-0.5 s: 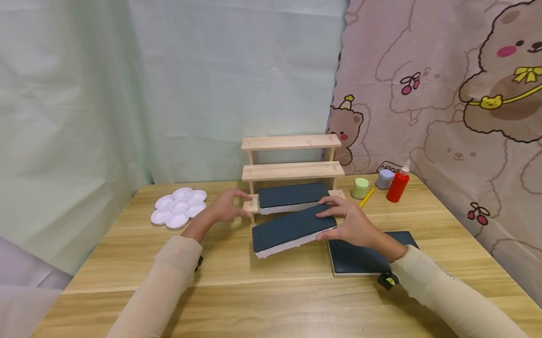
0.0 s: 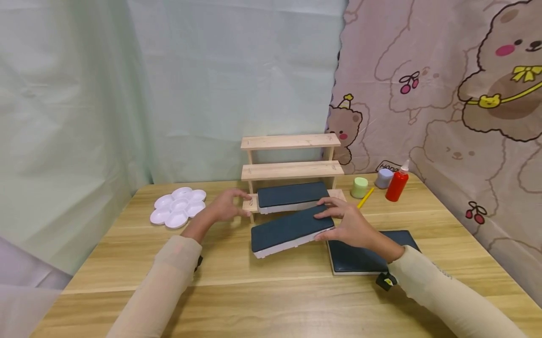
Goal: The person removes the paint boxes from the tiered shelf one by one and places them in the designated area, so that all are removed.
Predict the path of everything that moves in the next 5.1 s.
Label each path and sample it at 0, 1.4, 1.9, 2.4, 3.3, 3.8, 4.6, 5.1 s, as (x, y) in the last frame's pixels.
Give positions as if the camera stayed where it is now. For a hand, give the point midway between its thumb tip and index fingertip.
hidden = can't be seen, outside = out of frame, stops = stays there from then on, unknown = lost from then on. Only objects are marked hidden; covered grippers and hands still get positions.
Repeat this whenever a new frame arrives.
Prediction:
white paint box with dark blue lid: (292, 230) (290, 236) (288, 240) (287, 241) (287, 246) stops
right hand: (306, 229) (302, 235) (301, 240) (300, 241) (299, 252) (300, 256) (301, 251) (303, 232)

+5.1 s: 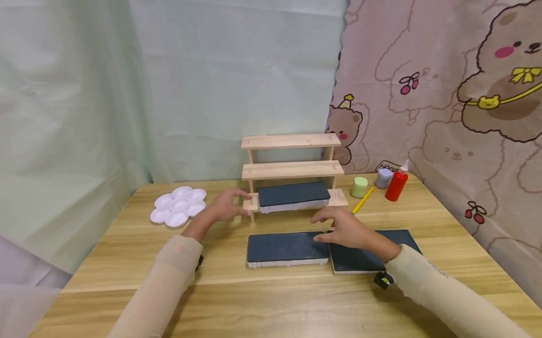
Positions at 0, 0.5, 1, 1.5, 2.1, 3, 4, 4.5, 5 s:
right hand: (304, 232) (307, 218) (309, 208) (308, 203) stops

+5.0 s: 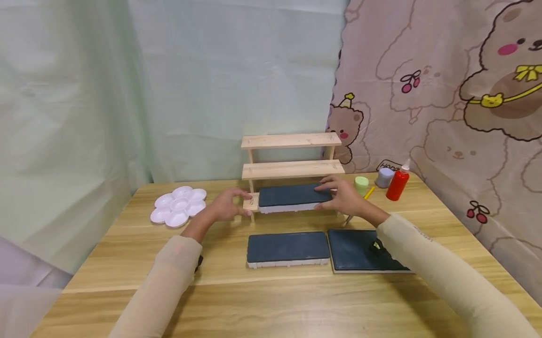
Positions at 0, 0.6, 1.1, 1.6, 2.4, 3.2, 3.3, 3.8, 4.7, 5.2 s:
white paint box with dark blue lid: (295, 196) (295, 196) (294, 196) (292, 199) (292, 207) (290, 216) (290, 218) (287, 228) (287, 246) (286, 259)
right hand: (306, 200) (306, 199) (306, 199) (304, 203) (307, 209) (308, 218) (308, 221) (307, 228) (306, 246) (306, 256)

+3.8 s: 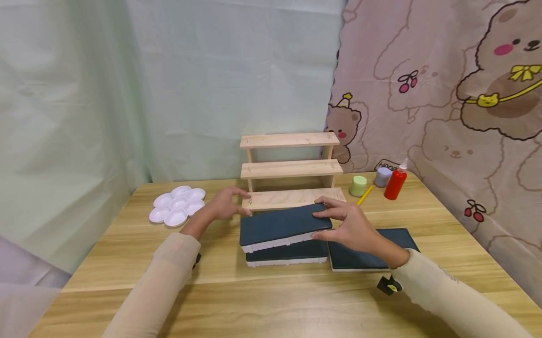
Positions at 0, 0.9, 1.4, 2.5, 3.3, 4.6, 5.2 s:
white paint box with dark blue lid: (285, 226) (285, 244) (284, 257) (285, 272) (288, 275) stops
right hand: (305, 227) (304, 244) (304, 254) (302, 272) (305, 273) (306, 284) (306, 285)

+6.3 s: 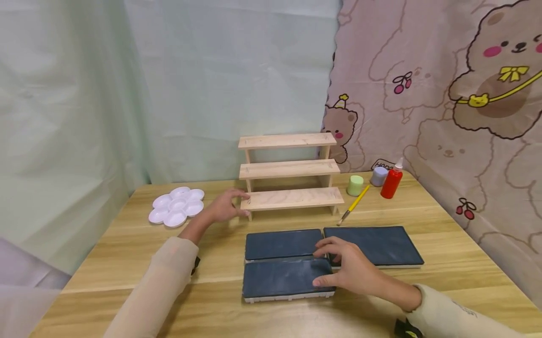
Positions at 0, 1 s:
left hand: (240, 206) (240, 193)
right hand: (303, 270) (304, 219)

